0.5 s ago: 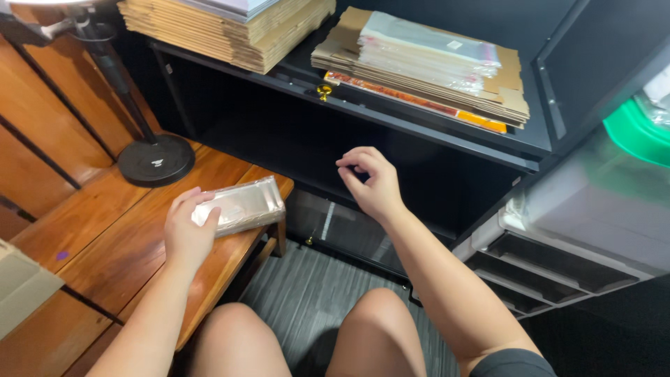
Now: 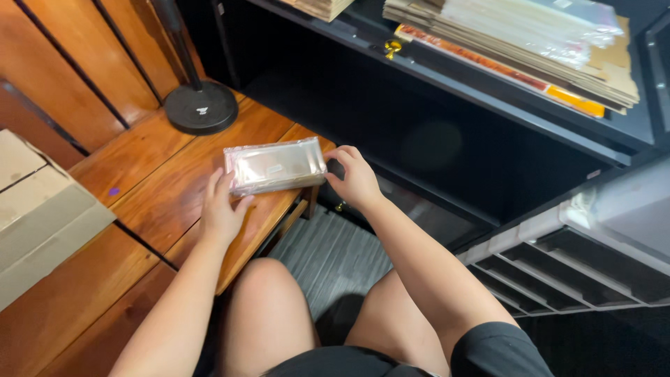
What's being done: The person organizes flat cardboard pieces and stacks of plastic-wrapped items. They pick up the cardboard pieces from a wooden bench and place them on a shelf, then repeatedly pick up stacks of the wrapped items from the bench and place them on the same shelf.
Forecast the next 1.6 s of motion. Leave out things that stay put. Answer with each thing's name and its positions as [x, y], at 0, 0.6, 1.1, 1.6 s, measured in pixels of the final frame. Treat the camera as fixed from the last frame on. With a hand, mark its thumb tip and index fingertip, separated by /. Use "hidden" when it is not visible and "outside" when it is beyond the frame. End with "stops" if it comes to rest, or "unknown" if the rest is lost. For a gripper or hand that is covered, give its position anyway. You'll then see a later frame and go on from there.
right hand: [326, 177]/[325, 158] [311, 185]/[311, 162] [300, 186]/[303, 164] [303, 183]/[305, 166]

